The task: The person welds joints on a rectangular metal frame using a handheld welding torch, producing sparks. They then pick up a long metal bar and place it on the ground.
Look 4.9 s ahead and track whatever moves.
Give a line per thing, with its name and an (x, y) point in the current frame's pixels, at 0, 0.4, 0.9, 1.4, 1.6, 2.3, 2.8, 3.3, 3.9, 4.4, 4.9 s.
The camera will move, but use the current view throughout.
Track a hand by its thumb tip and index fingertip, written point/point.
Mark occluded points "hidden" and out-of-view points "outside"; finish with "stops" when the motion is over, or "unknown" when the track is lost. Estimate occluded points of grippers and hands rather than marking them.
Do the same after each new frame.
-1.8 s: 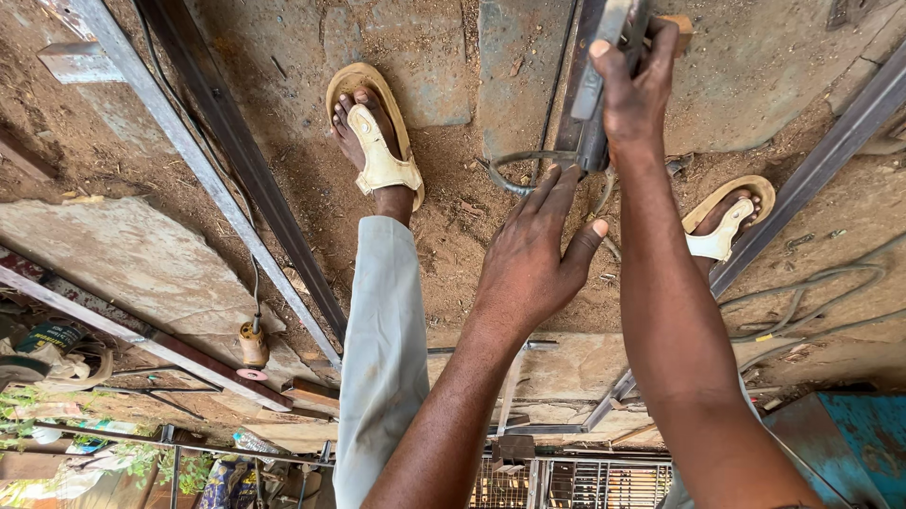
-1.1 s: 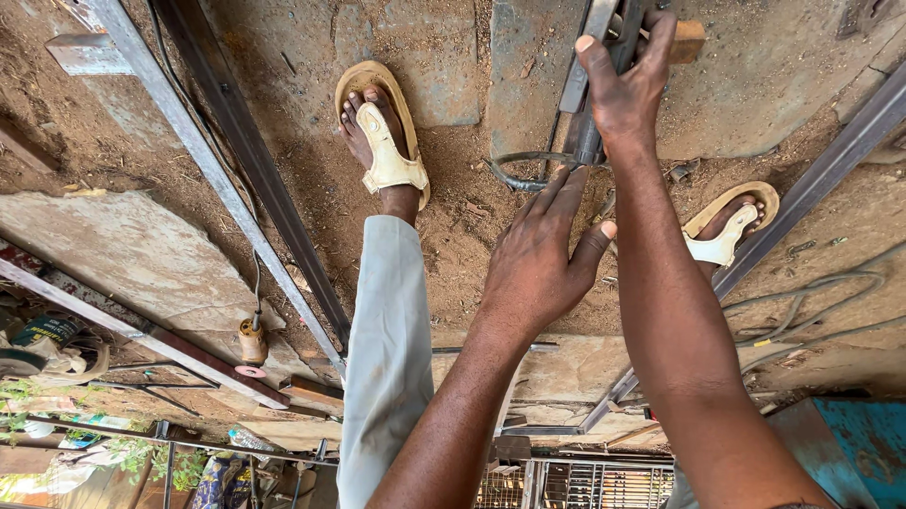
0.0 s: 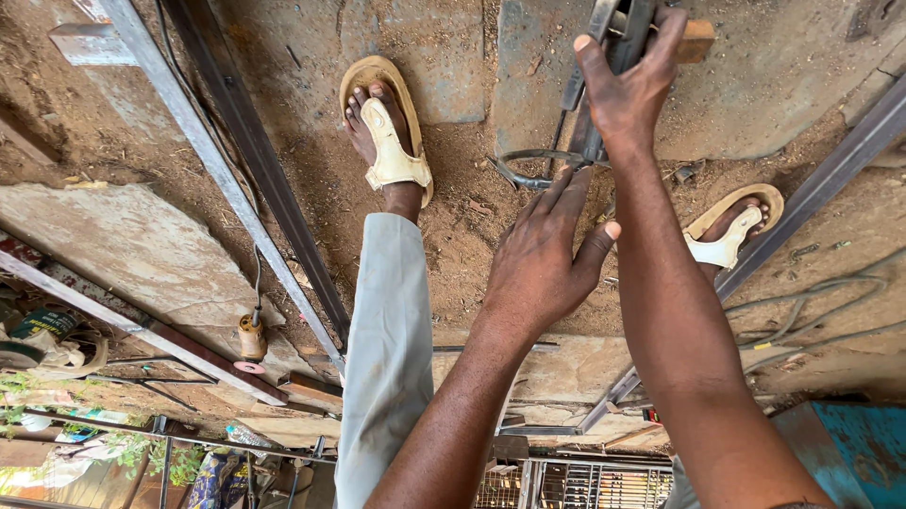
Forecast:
welding torch (electrode holder): (614, 57) (609, 57) (615, 57) (616, 54) (624, 43) (618, 56) (620, 54) (617, 54) (613, 54) (737, 104) (730, 134)
right hand: (586, 42)/(647, 10) (586, 44)/outside (578, 46)/(655, 4) (588, 49)/outside (581, 59)/outside (589, 57)/(681, 0) (592, 58)/(661, 6) (588, 58)/outside (576, 61)/(656, 7) (740, 130)/(727, 97) (693, 149)/(744, 127)

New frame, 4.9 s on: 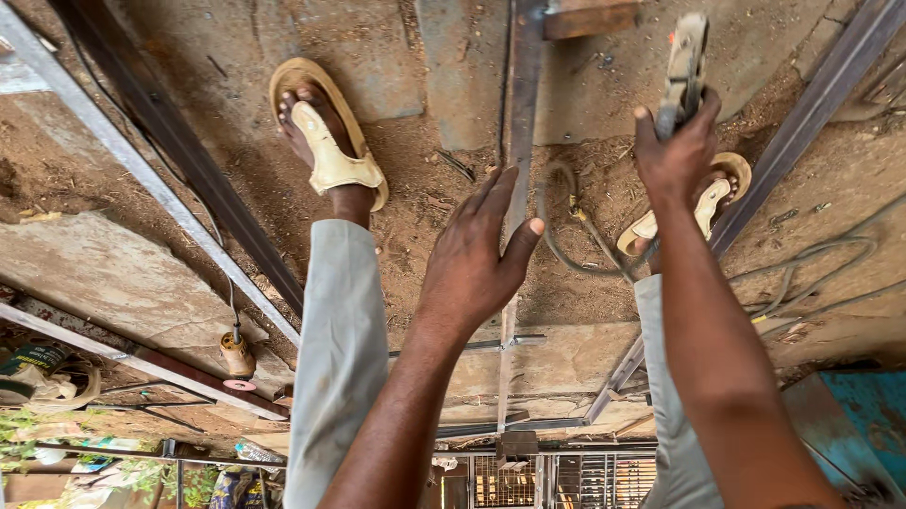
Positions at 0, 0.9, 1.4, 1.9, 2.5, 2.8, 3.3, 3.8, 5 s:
welding torch (electrode holder): (679, 102) (701, 307) (903, 470) outside outside outside outside outside outside
left hand: (541, 221)/(509, 167) (567, 341)/(545, 293) (289, 480)/(257, 434) outside/(126, 508) outside/(567, 499) outside outside outside unknown
right hand: (645, 121)/(693, 93) (695, 305)/(688, 289) outside/(872, 408) outside outside outside outside outside outside

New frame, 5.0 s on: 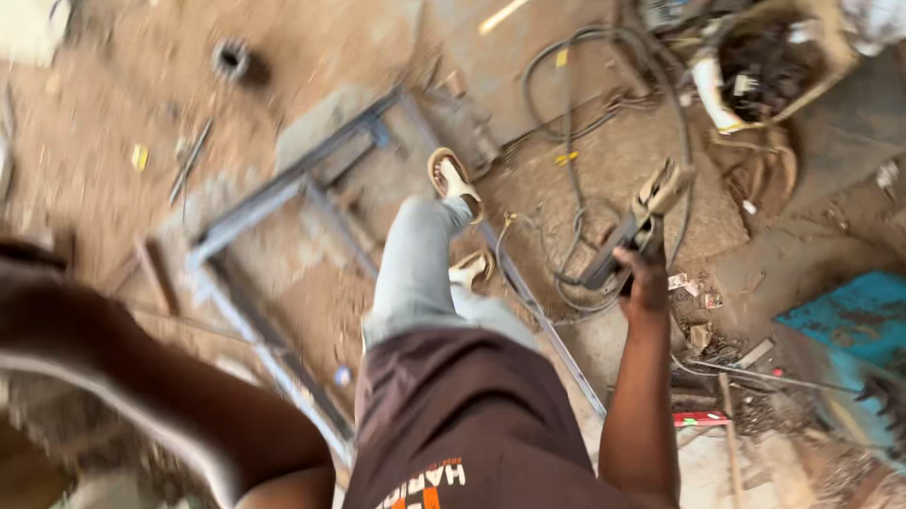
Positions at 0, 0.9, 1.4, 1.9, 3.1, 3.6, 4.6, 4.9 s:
welding torch (electrode holder): (637, 226) (345, 228) (191, 294) (242, 294) (358, 283) (357, 253) (360, 240) (360, 241)
thin welding electrode rod: hidden (31, 435) (65, 363) (114, 357) (302, 239) (334, 224) (339, 210) (336, 212)
left hand: (123, 179)/(117, 169) outside (86, 327)/(86, 318) (162, 313)/(162, 305) (321, 318)/(318, 301) (364, 290)/(357, 281) (351, 273)/(347, 263) (353, 275)/(349, 266)
right hand: (619, 252)/(641, 211) (345, 263)/(341, 219) (194, 327)/(196, 285) (248, 325)/(247, 297) (344, 296)/(359, 279) (342, 271)/(359, 252) (345, 253)/(357, 239) (343, 254)/(357, 241)

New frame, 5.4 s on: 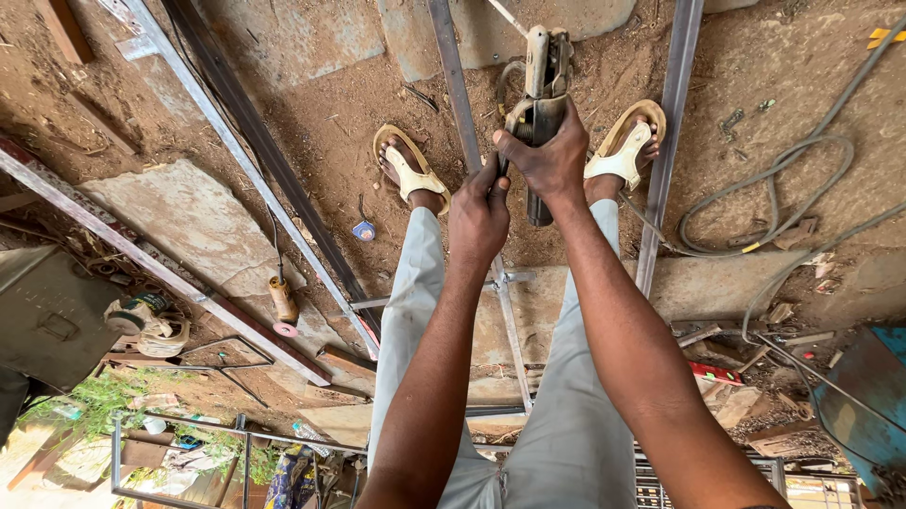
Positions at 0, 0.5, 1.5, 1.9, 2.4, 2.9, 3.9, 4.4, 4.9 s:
welding torch (electrode holder): (541, 116) (537, 120) (555, 148) (508, 149) (546, 138) (540, 145) (532, 142) (537, 139) (562, 149)
thin welding electrode rod: (505, 14) (508, 13) (530, 44) (468, 39) (503, 18) (484, 22) (484, 25) (491, 23) (523, 37)
left hand: (503, 177)/(493, 152) (500, 182)/(492, 157) (509, 196)/(503, 179) (492, 207)/(486, 196) (506, 187)/(507, 175) (499, 193)/(501, 175) (494, 191)/(495, 173) (499, 188)/(500, 169) (527, 188)/(518, 168)
right hand: (500, 130)/(531, 104) (497, 135)/(528, 111) (524, 153)/(546, 136) (475, 176)/(517, 135) (505, 157)/(542, 128) (498, 163)/(531, 135) (492, 161)/(527, 135) (499, 158)/(532, 132) (536, 153)/(556, 144)

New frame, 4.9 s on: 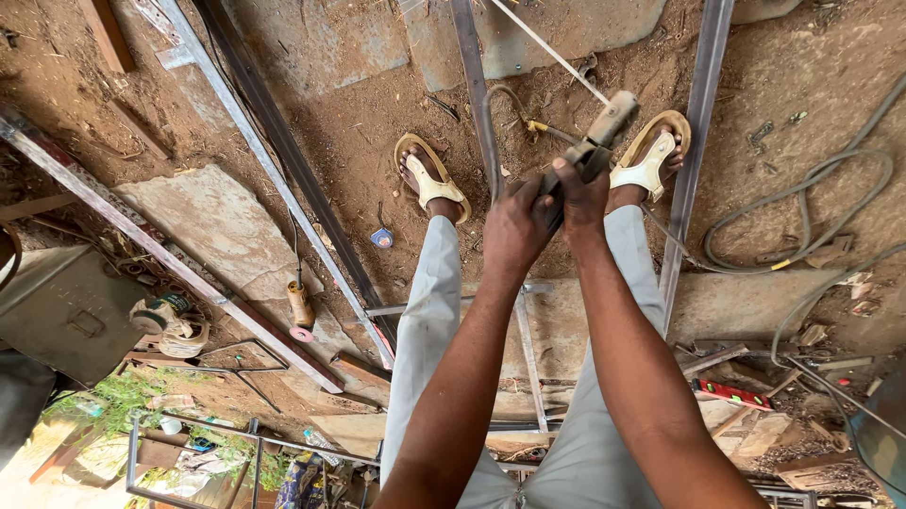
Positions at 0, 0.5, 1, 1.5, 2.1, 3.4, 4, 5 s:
welding torch (electrode holder): (583, 158) (576, 154) (575, 153) (574, 151) (574, 152) (548, 157) stops
thin welding electrode rod: (546, 47) (547, 45) (545, 46) (548, 45) (546, 47) (515, 55) stops
left hand: (548, 196)/(539, 176) (532, 194)/(529, 172) (534, 195)/(526, 172) (533, 193)/(528, 170) (531, 194)/(524, 171) (520, 212)/(518, 199) stops
right hand: (557, 162)/(577, 154) (541, 159)/(569, 146) (540, 161)/(566, 149) (540, 160)/(568, 145) (539, 161)/(567, 146) (511, 179)/(550, 151) (515, 177)/(552, 148) (520, 177)/(555, 152)

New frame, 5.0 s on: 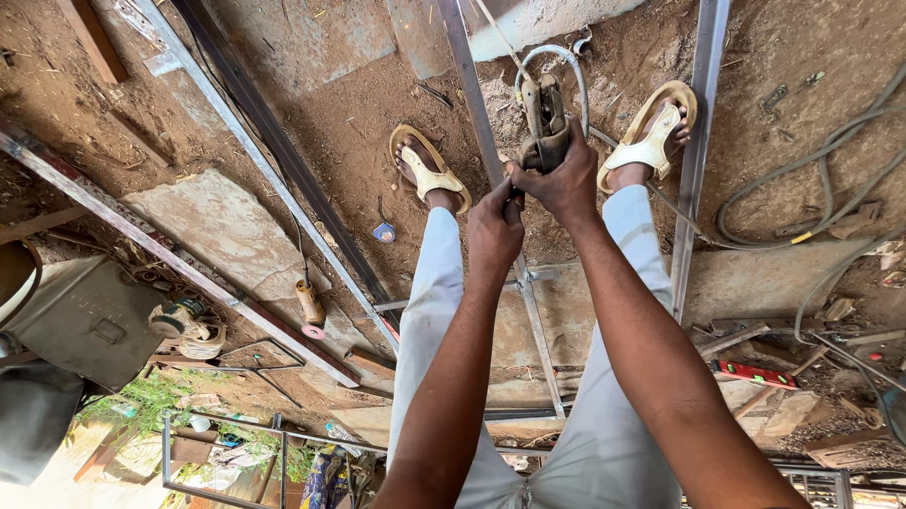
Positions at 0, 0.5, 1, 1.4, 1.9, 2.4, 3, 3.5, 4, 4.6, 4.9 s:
welding torch (electrode holder): (544, 136) (546, 136) (547, 132) (548, 131) (555, 130) (584, 123) (584, 122) (576, 129) (540, 135) (550, 136) (554, 134)
thin welding electrode rod: (500, 34) (502, 36) (506, 37) (506, 36) (510, 33) (552, 28) (553, 30) (559, 44) (514, 36) (518, 41) (523, 44)
left hand: (515, 198)/(518, 182) (516, 198)/(518, 183) (518, 196)/(520, 181) (518, 195)/(521, 177) (524, 193)/(524, 170) (545, 187)/(536, 159) (546, 186)/(536, 159) (533, 196)/(524, 172) (505, 196)/(499, 178) (513, 197)/(507, 181) (516, 197)/(509, 180)
right hand: (512, 163)/(548, 134) (513, 163)/(549, 131) (514, 162)/(552, 123) (516, 161)/(554, 127) (521, 158)/(555, 122) (547, 141)/(577, 115) (548, 141)/(577, 110) (540, 143)/(561, 124) (500, 154)/(536, 123) (511, 156)/(546, 127) (515, 154)/(547, 124)

